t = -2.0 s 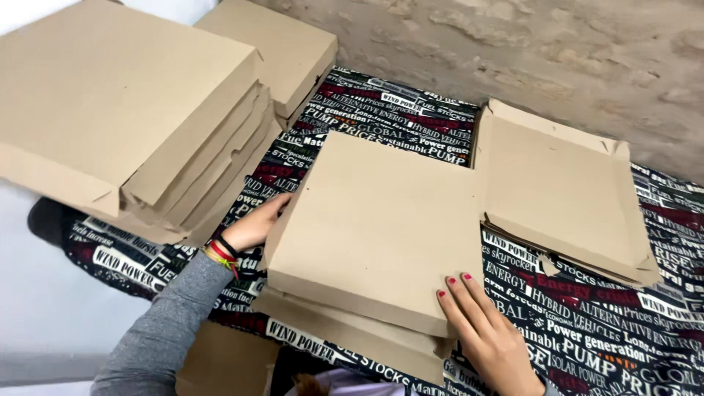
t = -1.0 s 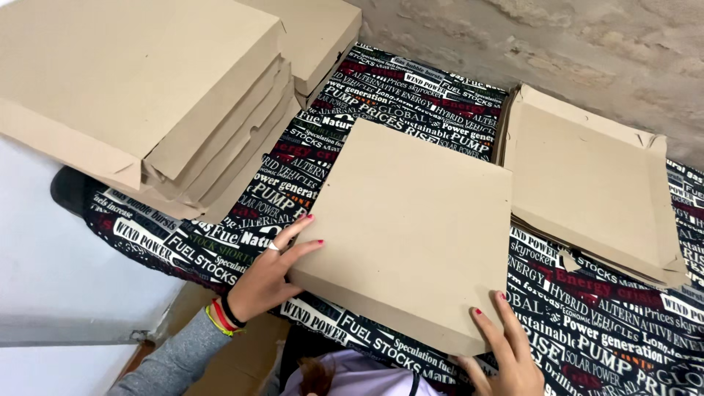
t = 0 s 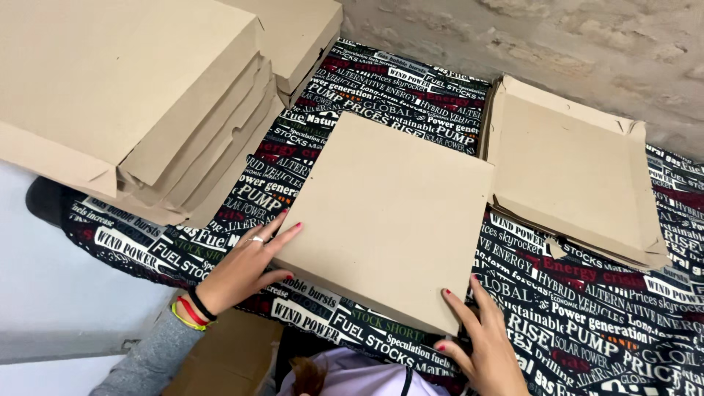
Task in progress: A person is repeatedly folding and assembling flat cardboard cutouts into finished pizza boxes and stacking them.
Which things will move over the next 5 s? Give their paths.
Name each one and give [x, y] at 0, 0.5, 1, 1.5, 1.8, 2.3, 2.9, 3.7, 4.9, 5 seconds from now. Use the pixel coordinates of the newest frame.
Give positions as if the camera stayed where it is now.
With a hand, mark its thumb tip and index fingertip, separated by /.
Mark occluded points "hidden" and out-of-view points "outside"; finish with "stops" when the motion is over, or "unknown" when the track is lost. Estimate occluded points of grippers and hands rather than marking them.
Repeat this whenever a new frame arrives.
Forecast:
closed cardboard pizza box: [387, 218] [388, 219] [379, 216] [377, 217] [378, 213] [375, 218] [370, 214] [372, 223] [378, 229] [380, 230]
left hand: [290, 276]/[300, 225] [339, 195]/[325, 146] [367, 129]/[346, 118] [368, 129]/[350, 126] [377, 127]/[360, 128] [360, 124]/[346, 131] [354, 122]/[339, 128] [347, 129]/[319, 134] [336, 142]/[325, 152] [333, 143]/[323, 151]
right hand: [437, 343]/[447, 293] [464, 229]/[488, 201] [463, 194]/[468, 189] [455, 190]/[467, 178] [461, 182]/[471, 174] [456, 177]/[465, 168] [459, 173]/[472, 164] [450, 174]/[463, 163] [452, 164]/[458, 151] [453, 163]/[460, 148]

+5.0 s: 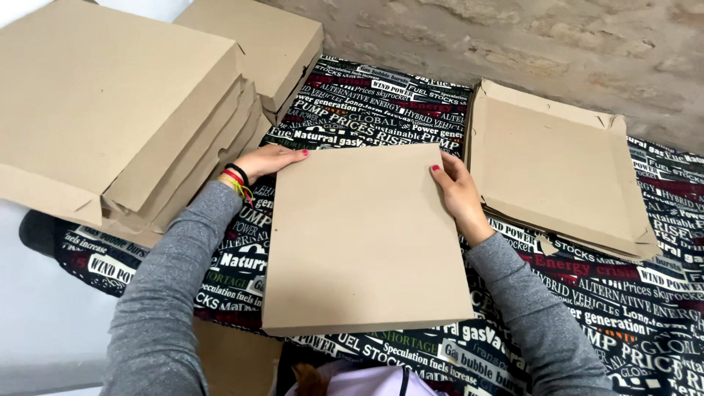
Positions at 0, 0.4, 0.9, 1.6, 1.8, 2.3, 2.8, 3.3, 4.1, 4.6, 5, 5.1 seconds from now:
closed cardboard pizza box: [363, 236] [357, 239] [358, 239] [349, 247] [350, 251] [353, 245] [362, 191] [366, 77] [370, 34] [340, 40] [348, 53] [351, 63]
left hand: [311, 155]/[303, 163] [305, 160]/[293, 165] [299, 156]/[281, 156] [287, 300]/[260, 244] [276, 285]/[257, 238] [315, 341]/[311, 283] [285, 230]/[312, 219] [402, 145]/[423, 147] [372, 88]/[400, 105] [328, 89]/[342, 102] [338, 107]/[352, 118] [345, 112]/[359, 121]
right hand: [428, 166]/[434, 151] [417, 174]/[427, 159] [408, 166]/[422, 154] [443, 323]/[449, 266] [456, 320]/[452, 272] [449, 298]/[441, 265] [455, 263]/[448, 241] [437, 193]/[439, 166] [457, 262]/[450, 230] [445, 272]/[434, 241] stops

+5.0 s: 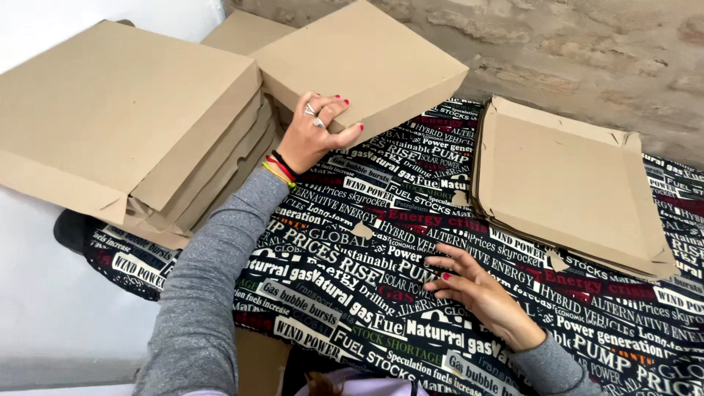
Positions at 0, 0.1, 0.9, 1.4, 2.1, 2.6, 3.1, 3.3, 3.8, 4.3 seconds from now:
closed cardboard pizza box: [360, 69] [363, 77] [283, 51] [252, 44] [254, 47] stops
left hand: [350, 117]/[362, 127] [357, 122]/[369, 129] [301, 111]/[328, 80] [302, 114]/[293, 83] [300, 133]/[308, 105] [300, 147]/[301, 101] [284, 144]/[299, 98] [293, 137]/[299, 97] [299, 133]/[296, 115] [301, 135]/[302, 120]
right hand: [445, 275]/[436, 246] [445, 275]/[436, 246] [443, 278]/[429, 254] [441, 282]/[426, 264] [439, 282]/[424, 266] [437, 284]/[421, 270] stops

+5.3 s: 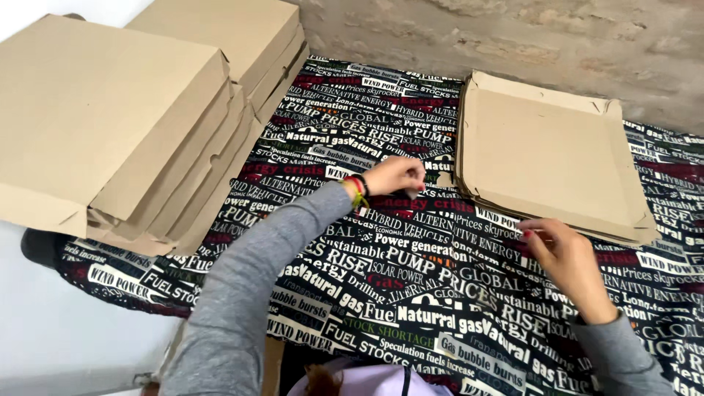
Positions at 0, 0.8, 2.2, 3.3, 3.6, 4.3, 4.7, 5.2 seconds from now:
tall stack of pizza boxes: [108, 132] [108, 132] [94, 137] [91, 128] [81, 131] [84, 128] [116, 129] [116, 129]
left hand: [424, 184]/[421, 187] [449, 186]/[444, 174] [155, 197]/[157, 156] [87, 202]/[3, 194] [254, 202]/[257, 177] [230, 203]/[228, 169] [304, 239]/[300, 210] [433, 221]/[437, 195]
right hand: [527, 238]/[520, 227] [542, 238]/[542, 230] [431, 212]/[420, 193] [425, 212]/[418, 192] [428, 209]/[417, 195] [430, 211]/[418, 196] [429, 211]/[425, 195] [453, 232]/[453, 219]

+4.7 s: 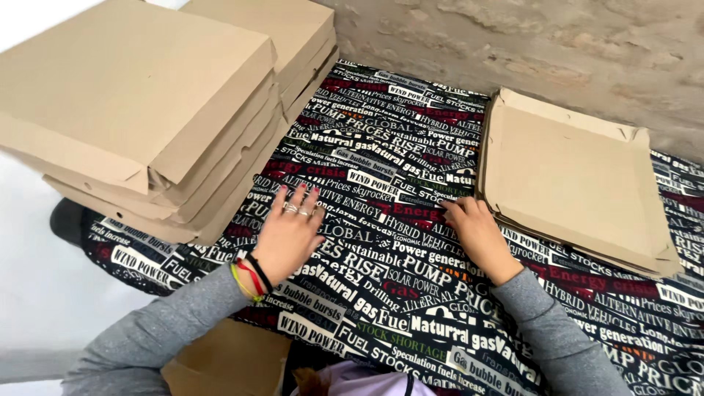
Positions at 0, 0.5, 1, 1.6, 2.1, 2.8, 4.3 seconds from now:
cardboard pizza box tray: [574, 179] [574, 179] [574, 179] [565, 172] [522, 204] [435, 273] [438, 207]
left hand: [323, 238]/[321, 210] [451, 232]/[457, 206] [446, 228]/[452, 206] [445, 231]/[452, 209] [406, 150]/[418, 163] [384, 173]/[384, 153] [359, 139]/[361, 130]
right hand: [447, 222]/[444, 205] [471, 245]/[471, 232] [611, 293]/[632, 265] [547, 218]/[543, 211] [490, 251]/[479, 245] [562, 204]/[571, 185] [548, 227]/[551, 227]

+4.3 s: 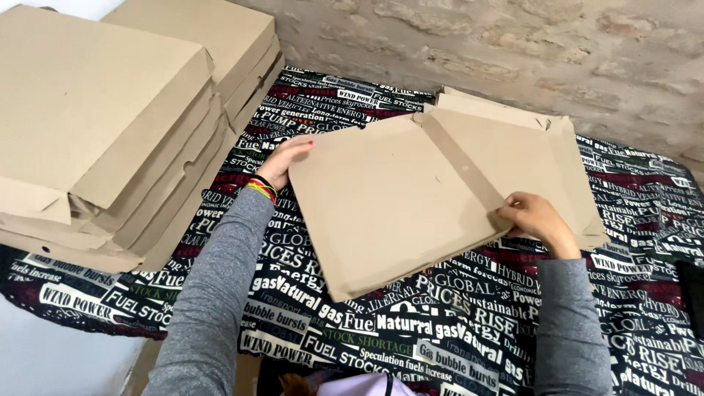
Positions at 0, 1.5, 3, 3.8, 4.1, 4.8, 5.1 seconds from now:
cardboard pizza box tray: [396, 204] [382, 260] [380, 270] [377, 271] [391, 209] [343, 137] [339, 127]
flat cardboard cutout: [528, 171] [528, 171] [528, 171] [528, 171] [528, 171] [528, 171] [514, 151]
left hand: [314, 143]/[316, 134] [335, 162]/[337, 154] [345, 169]/[345, 164] [312, 130]/[352, 153] [290, 120]/[339, 138] [289, 138]/[278, 123] [285, 120]/[276, 113]
right hand: [499, 212]/[501, 212] [473, 190]/[466, 182] [464, 189]/[460, 182] [454, 197]/[453, 194] [501, 184]/[500, 182] [438, 197]/[434, 186] [438, 213]/[445, 188]

